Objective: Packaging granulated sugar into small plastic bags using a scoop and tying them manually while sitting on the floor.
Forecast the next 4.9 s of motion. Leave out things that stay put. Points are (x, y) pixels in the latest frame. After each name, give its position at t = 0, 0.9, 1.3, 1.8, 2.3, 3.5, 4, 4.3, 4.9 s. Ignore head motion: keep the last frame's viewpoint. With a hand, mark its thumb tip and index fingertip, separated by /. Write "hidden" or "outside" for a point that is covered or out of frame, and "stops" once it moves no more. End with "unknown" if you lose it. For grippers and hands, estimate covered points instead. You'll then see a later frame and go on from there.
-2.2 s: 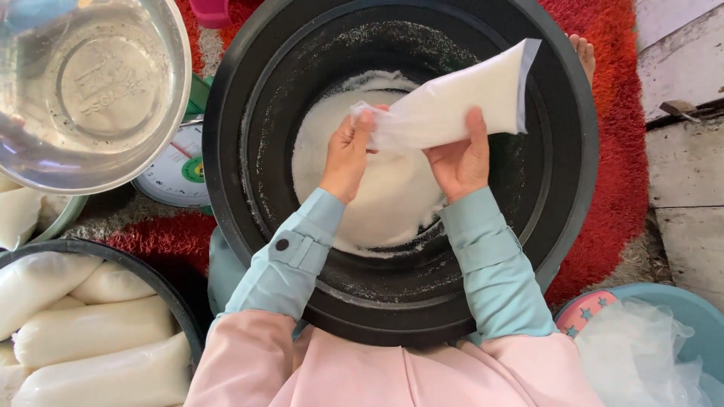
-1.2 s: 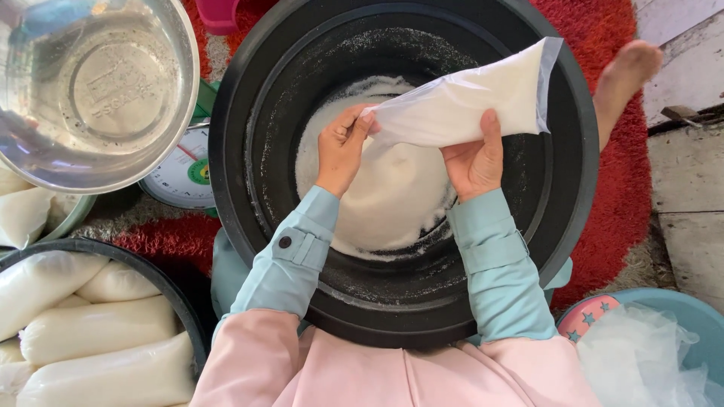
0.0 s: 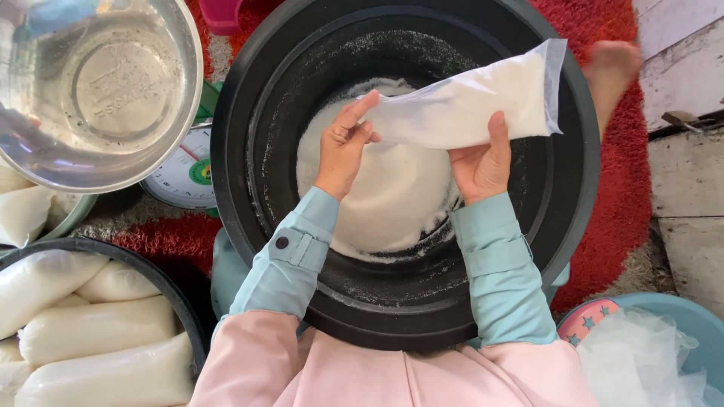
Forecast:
clear plastic sugar bag: (466, 104) (469, 107) (470, 108) (469, 109) (473, 113) (474, 119) (469, 122) (455, 124) (444, 130)
left hand: (370, 123)/(373, 91) (372, 125)/(374, 92) (370, 125)/(372, 92) (369, 126)/(371, 92) (370, 127)/(374, 94) (372, 139)/(380, 109) (376, 145)/(378, 118) (373, 145)/(370, 128) (366, 127)/(348, 112)
right hand: (501, 116)/(487, 99) (512, 115)/(496, 95) (515, 118)/(501, 96) (519, 120)/(506, 95) (526, 119)/(512, 96) (514, 117)/(525, 101) (517, 126)/(507, 111) (507, 115)/(503, 100) (516, 125)/(525, 102)

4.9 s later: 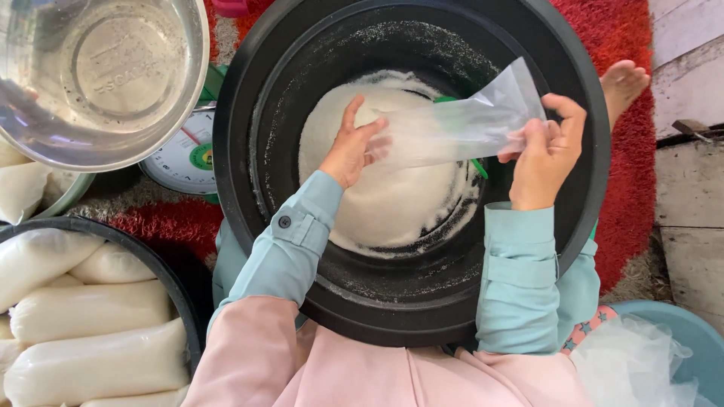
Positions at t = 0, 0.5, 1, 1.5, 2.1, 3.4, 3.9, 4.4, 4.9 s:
clear plastic sugar bag: (459, 127) (470, 116) (458, 132) (452, 132) (469, 119) (457, 131) (454, 137) (460, 138) (464, 134)
left hand: (379, 120)/(360, 102) (394, 130)/(396, 117) (364, 104)/(373, 90) (368, 115)/(376, 101) (383, 131)/(385, 99) (372, 109)/(382, 105) (363, 118)/(371, 96) (368, 115)/(369, 92) (378, 121)/(383, 108)
right hand: (535, 126)/(546, 103) (529, 134)/(540, 98) (531, 113)/(530, 127) (509, 125)/(521, 106) (543, 110)/(542, 107) (535, 112)/(529, 125) (533, 114)/(517, 121) (538, 112)/(525, 120) (541, 112)/(530, 119)

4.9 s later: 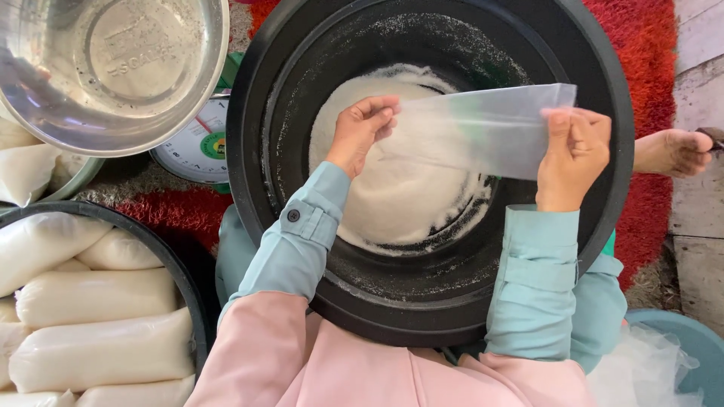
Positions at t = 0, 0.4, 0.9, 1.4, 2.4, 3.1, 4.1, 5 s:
clear plastic sugar bag: (477, 131) (482, 129) (481, 126) (476, 113) (471, 124) (485, 103) (488, 114) (493, 107)
left hand: (389, 114)/(394, 102) (403, 122)/(407, 103) (396, 114)/(401, 101) (391, 123)/(394, 86) (369, 88)/(385, 86) (382, 104)/(382, 71) (391, 125)/(398, 94) (384, 140)/(396, 95)
right hand: (560, 111)/(547, 117) (570, 108)/(552, 116) (561, 119)/(592, 91) (536, 147)/(551, 92) (556, 108)/(552, 123) (562, 107)/(557, 118) (577, 107)/(568, 129) (568, 108)/(558, 122)

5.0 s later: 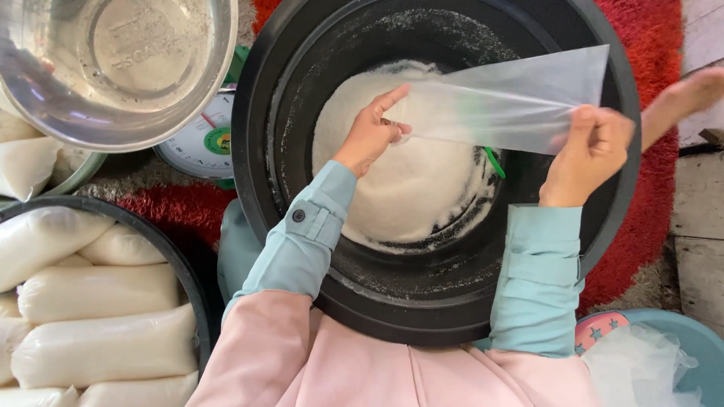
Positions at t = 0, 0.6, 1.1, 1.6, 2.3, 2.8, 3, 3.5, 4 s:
clear plastic sugar bag: (503, 106) (498, 113) (560, 135) (682, 374) (639, 353) hidden hidden hidden hidden
left hand: (392, 138)/(405, 93) (394, 139)/(410, 95) (402, 134)/(412, 96) (398, 122)/(410, 96) (399, 125)/(408, 102) (414, 143)/(425, 126) (411, 153)/(422, 136) (216, 204)/(225, 182) outside
right hand: (580, 109)/(569, 123) (580, 110)/(573, 123) (634, 143)/(640, 137) outside (573, 350)/(586, 342) (656, 265)/(681, 260) (468, 149)/(486, 130) (405, 170)/(409, 148) (401, 177)/(401, 154)

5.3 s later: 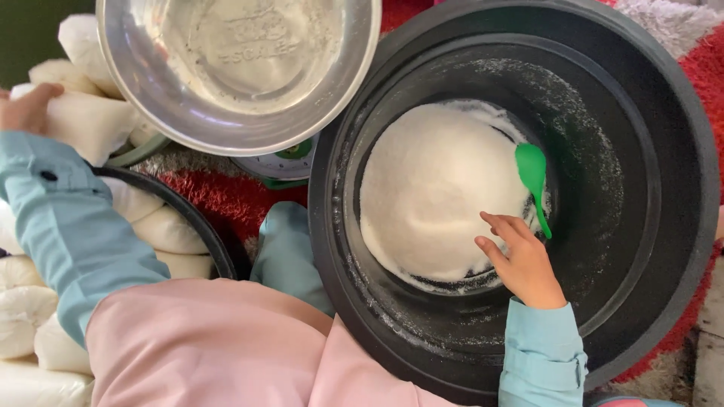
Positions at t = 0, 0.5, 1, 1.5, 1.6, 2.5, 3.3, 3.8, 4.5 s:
clear plastic sugar bag: hidden hidden (215, 349) (481, 182) (475, 184) (457, 216) (463, 222) (465, 224) (469, 227)
right hand: (479, 237)/(481, 213) (496, 227)/(492, 207) (543, 218)/(548, 208) (548, 220)/(554, 211) (546, 219)/(552, 211) (540, 217)/(542, 211) (471, 237)/(479, 214) (477, 233)/(485, 222) (486, 231)/(490, 224)

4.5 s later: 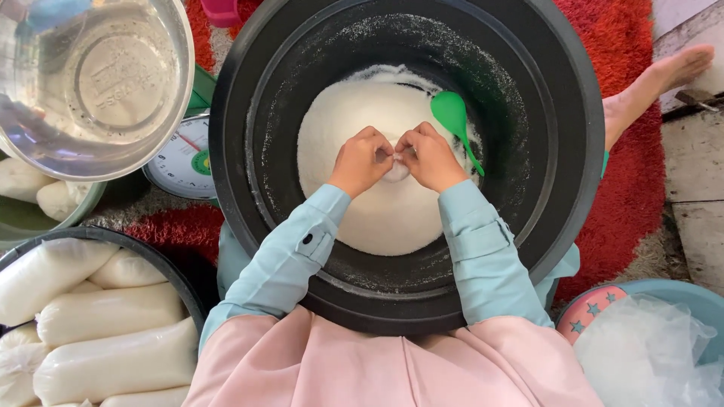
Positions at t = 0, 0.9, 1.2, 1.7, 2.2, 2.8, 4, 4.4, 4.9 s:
left hand: (388, 161)/(388, 156) (387, 156)/(385, 153) (387, 159)/(385, 158) (391, 161)/(385, 160) (388, 161)/(391, 159) (389, 161)/(387, 161) (392, 173)/(399, 132) (381, 168)/(387, 148) (390, 161)/(393, 156)
right hand: (400, 159)/(401, 151) (398, 158)/(400, 149) (400, 157)/(404, 156) (402, 159)/(407, 157) (405, 160)/(409, 160) (403, 163)/(407, 160) (404, 162)/(409, 158) (413, 162)/(417, 157) (408, 162)/(409, 150)

